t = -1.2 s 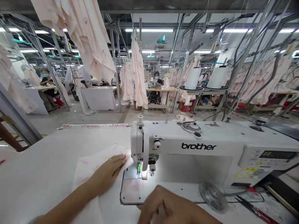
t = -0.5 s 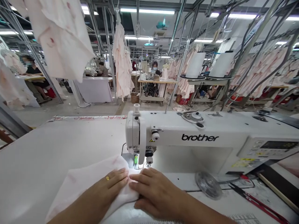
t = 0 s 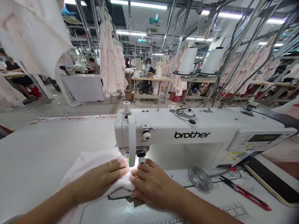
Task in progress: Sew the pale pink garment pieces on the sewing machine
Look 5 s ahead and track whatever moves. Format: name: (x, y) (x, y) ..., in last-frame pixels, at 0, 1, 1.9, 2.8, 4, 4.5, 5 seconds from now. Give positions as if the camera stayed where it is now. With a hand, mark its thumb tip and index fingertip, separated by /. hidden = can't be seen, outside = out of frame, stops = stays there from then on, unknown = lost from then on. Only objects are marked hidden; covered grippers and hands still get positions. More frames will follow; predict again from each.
small pale pink fabric piece: (93, 171) (91, 167) (94, 162) (88, 162) (65, 176) (70, 174) (71, 172)
left hand: (115, 176)/(130, 173) (116, 173)/(130, 168) (118, 174)/(133, 172) (116, 159)/(127, 160) (117, 180)/(127, 176) (112, 181)/(132, 170) (115, 176)/(131, 167)
right hand: (129, 199)/(133, 183) (131, 194)/(130, 173) (132, 189)/(128, 175) (132, 182)/(131, 169) (127, 196)/(127, 180) (128, 190)/(128, 172) (132, 184)/(129, 176)

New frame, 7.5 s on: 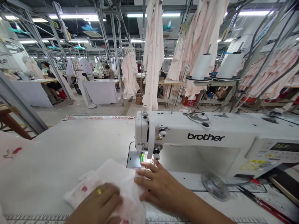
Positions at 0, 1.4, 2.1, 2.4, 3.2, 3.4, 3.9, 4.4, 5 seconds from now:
small pale pink fabric piece: (111, 185) (121, 185) (125, 184) (125, 184) (125, 184) (125, 184) hidden hidden hidden
large pale pink printed garment: hidden hidden outside outside (38, 209) (39, 204) (86, 182) (93, 169) (94, 163)
right hand: (140, 200)/(134, 181) (147, 183)/(139, 169) outside (118, 214)/(120, 208) outside/(95, 198) outside/(79, 214) (142, 221)/(129, 197) (143, 181)/(143, 180) (143, 186)/(142, 187)

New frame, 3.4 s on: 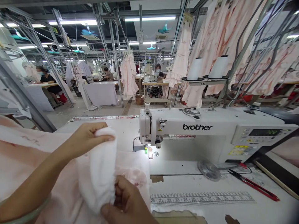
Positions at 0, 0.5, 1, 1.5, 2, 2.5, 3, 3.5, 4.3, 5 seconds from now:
large pale pink printed garment: (75, 177) (102, 168) (105, 160) (106, 154) (106, 157) (107, 158) (104, 160) (106, 160) (109, 160) (105, 159)
left hand: (114, 135)/(105, 138) (141, 156)/(137, 156) (143, 152)/(139, 154) (141, 156)/(140, 159) (141, 156)/(141, 158) (140, 156)/(139, 158) (141, 151)/(143, 155) (141, 149)/(141, 152) (133, 176)/(144, 171) (138, 167)/(149, 167)
right hand: (99, 217)/(102, 187) (149, 194)/(138, 177) (148, 169)/(148, 168) (149, 171)/(148, 173) (150, 173)/(147, 167) (150, 174)/(147, 167) (150, 169)/(150, 164) (149, 169)/(149, 161) (147, 204)/(148, 199) (149, 182)/(154, 185)

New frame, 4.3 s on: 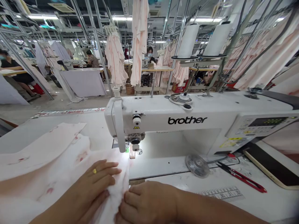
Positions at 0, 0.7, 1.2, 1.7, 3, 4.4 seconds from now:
large pale pink printed garment: (63, 174) (62, 172) (68, 169) (69, 168) stops
left hand: (102, 189)/(117, 181) (114, 172)/(128, 170) (116, 197)/(125, 174) (113, 157)/(111, 161) (115, 175)/(131, 170) (111, 180)/(132, 169)
right hand: outside/(123, 215) (125, 191)/(132, 194) (123, 207)/(131, 204) (122, 196)/(129, 190) (131, 184)/(133, 185) (132, 173)/(127, 167)

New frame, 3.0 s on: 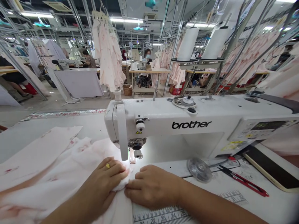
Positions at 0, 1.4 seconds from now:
left hand: (114, 183)/(131, 177) (110, 189)/(132, 176)
right hand: (132, 192)/(134, 194) (132, 180)/(127, 174)

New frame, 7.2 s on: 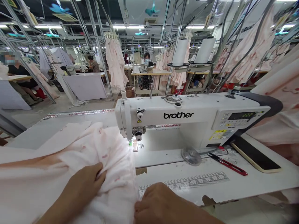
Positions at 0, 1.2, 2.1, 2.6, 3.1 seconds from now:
large pale pink printed garment: (77, 165) (86, 151) (85, 154) stops
left hand: (101, 169)/(95, 179) (124, 152)/(126, 154) (110, 158)/(107, 163) (113, 157)/(131, 150) (117, 145)/(127, 146)

